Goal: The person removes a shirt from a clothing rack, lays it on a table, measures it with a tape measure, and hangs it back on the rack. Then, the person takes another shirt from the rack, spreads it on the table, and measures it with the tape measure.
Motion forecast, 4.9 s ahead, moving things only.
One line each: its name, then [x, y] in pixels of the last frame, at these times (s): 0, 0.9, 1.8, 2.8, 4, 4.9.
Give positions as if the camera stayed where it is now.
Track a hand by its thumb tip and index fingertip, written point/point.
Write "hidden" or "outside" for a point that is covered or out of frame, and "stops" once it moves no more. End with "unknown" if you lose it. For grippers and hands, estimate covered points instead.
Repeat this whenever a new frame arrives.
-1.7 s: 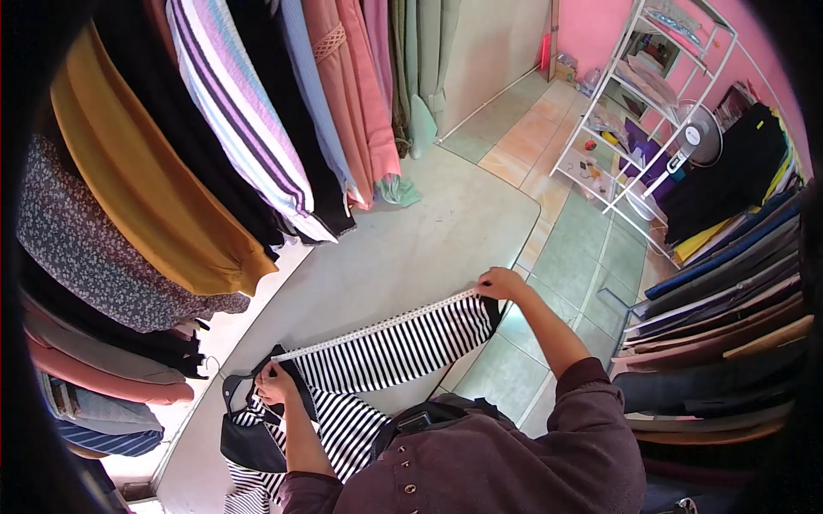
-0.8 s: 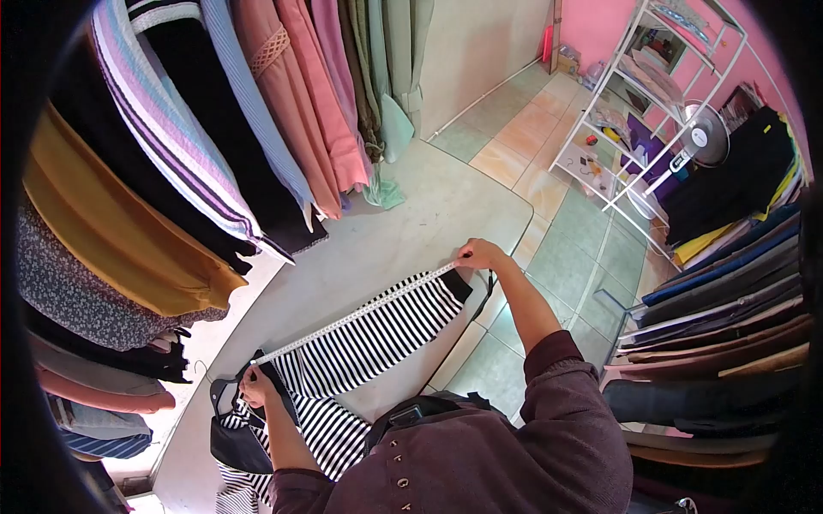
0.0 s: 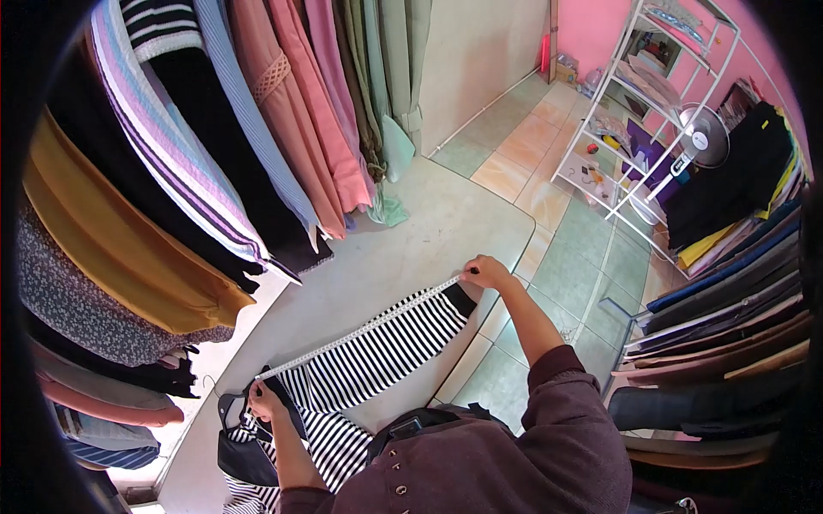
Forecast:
black-and-white striped shirt with black collar on a hanger: [328, 439] [328, 439] [328, 439] [328, 439] [319, 482] [317, 429]
round black-and-pink tape measure with strap: [473, 271] [467, 342] [414, 374] [438, 365] [363, 412] [322, 331]
left hand: [259, 379]/[258, 384] [373, 379]/[380, 363] [401, 359]/[404, 360] [393, 328]/[389, 329] [278, 483]/[250, 477] [240, 433]/[222, 427]
right hand: [461, 280]/[465, 273] [455, 344]/[465, 343] [405, 349]/[402, 354] [432, 362]/[434, 365] [361, 422]/[353, 396] [312, 339]/[307, 310]

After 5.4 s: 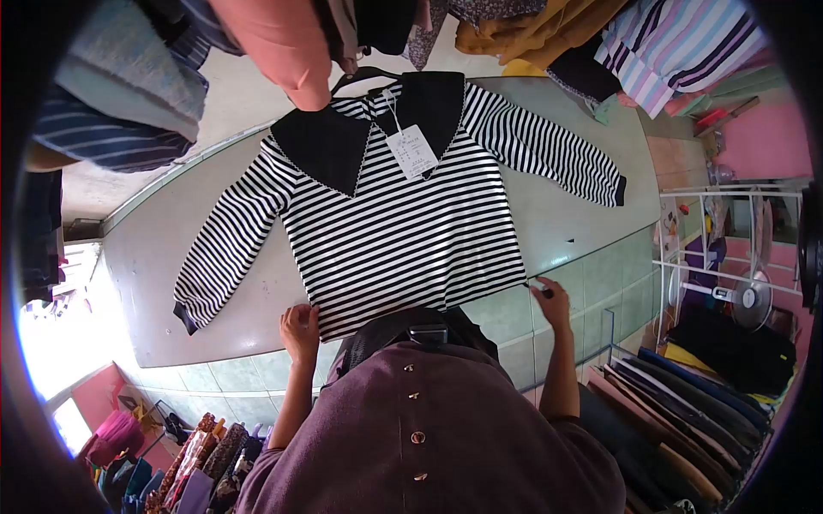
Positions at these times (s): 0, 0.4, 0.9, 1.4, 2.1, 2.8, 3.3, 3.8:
round black-and-pink tape measure with strap: [544, 293] [526, 302] [515, 261] [467, 251] [466, 206] [518, 181] stops
left hand: [315, 310]/[308, 311] [302, 311]/[298, 313] [320, 267]/[294, 242] [335, 263]/[298, 238] [278, 230]/[276, 231] stops
right hand: [532, 287]/[539, 279] [515, 298]/[522, 298] [503, 256]/[517, 232] [446, 261]/[470, 237] [450, 211]/[459, 208] [508, 185]/[509, 182] stops

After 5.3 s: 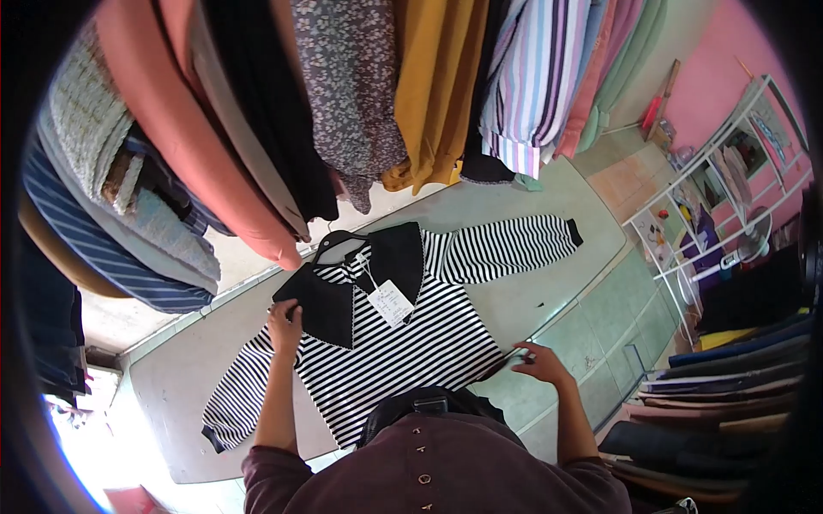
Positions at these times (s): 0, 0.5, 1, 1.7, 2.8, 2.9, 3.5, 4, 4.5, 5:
black-and-white striped shirt with black collar on a hanger: [392, 350] [395, 352] [406, 326] [368, 312] [376, 323] [370, 319] [367, 336] [365, 344] [376, 325] [377, 325]
round black-and-pink tape measure with strap: [525, 357] [494, 381] [459, 247] [499, 315] [399, 354] [405, 347] [413, 346] [413, 346] [413, 346] [458, 320]
left hand: [299, 310]/[293, 302] [309, 306]/[300, 300] [276, 384]/[281, 386] [258, 410]/[245, 417] [353, 381]/[320, 365] [358, 381]/[330, 364] stops
right hand: [512, 371]/[517, 346] [484, 373]/[486, 372] [450, 241]/[466, 223] [487, 322]/[495, 296] [389, 362]/[393, 341] [396, 356]/[396, 331] [439, 326]/[438, 313] [413, 299]/[411, 282] [457, 216]/[463, 191] [454, 328]/[460, 307]

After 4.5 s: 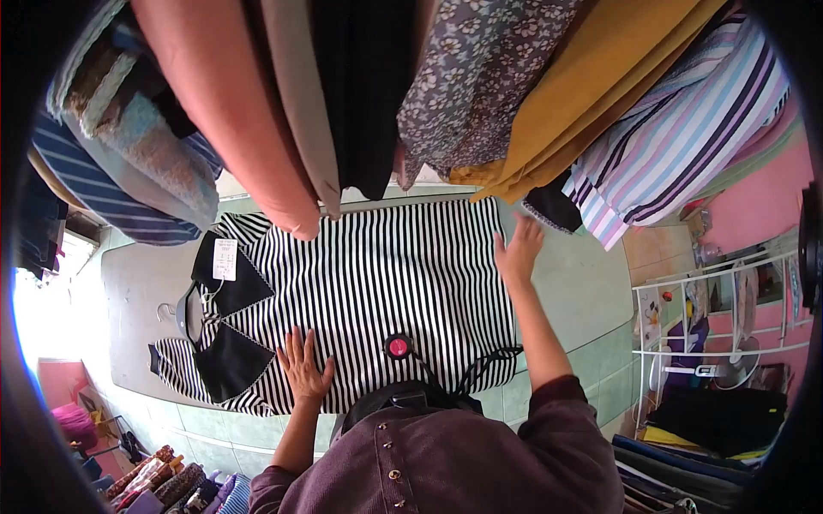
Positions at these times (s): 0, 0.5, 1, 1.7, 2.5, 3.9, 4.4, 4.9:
round black-and-pink tape measure with strap: [399, 347] [454, 336] [532, 341] [467, 361] [466, 362] [339, 367] [428, 347] [448, 338]
left hand: [330, 360]/[307, 332] [329, 361]/[308, 334] [329, 360]/[309, 333] [214, 408]/[189, 386] [261, 469]/[260, 464] [328, 376]/[330, 372] [199, 354]/[198, 357] [191, 348]/[191, 350]
right hand: [500, 235]/[518, 213] [446, 342]/[461, 324] [524, 349]/[530, 322] [463, 366]/[470, 332] [465, 367]/[470, 333] [318, 376]/[339, 373] [413, 354]/[418, 357] [433, 350]/[438, 345]

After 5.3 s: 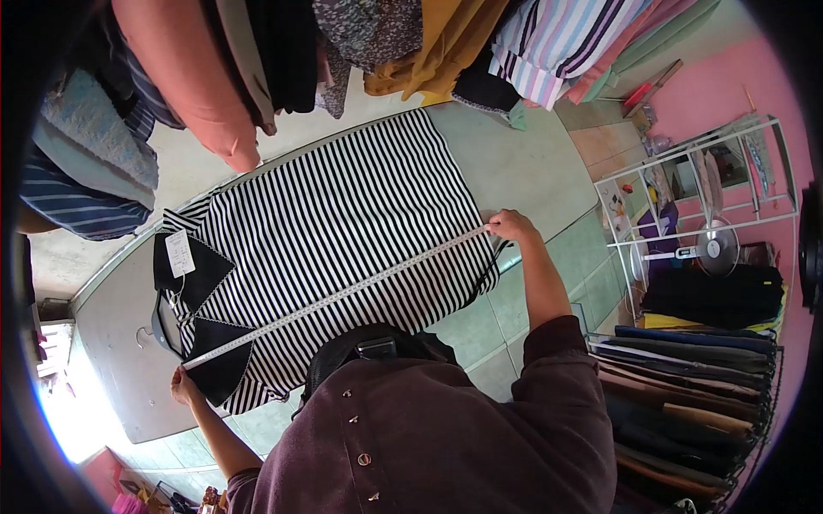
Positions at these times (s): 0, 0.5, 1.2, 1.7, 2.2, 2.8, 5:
round black-and-pink tape measure with strap: [496, 225] [494, 225] [494, 226] [497, 227] [434, 251] [552, 195] [533, 223]
left hand: [179, 365]/[179, 367] [179, 364]/[179, 368] [180, 363]/[180, 368] [173, 369]/[173, 374] [267, 337]/[245, 329] [290, 334]/[266, 319] unknown
right hand: [488, 229]/[494, 232] [491, 226]/[489, 228] [488, 224]/[489, 227] [484, 229]/[488, 225] [431, 259]/[440, 215] [536, 198]/[543, 178] unknown

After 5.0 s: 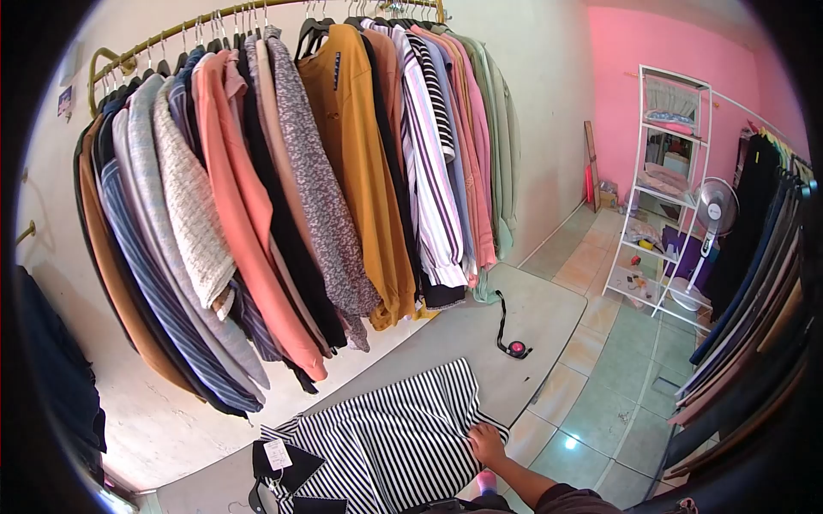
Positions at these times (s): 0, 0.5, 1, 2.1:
black-and-white striped shirt with black collar on a hanger: hidden hidden [404, 470] [509, 469]

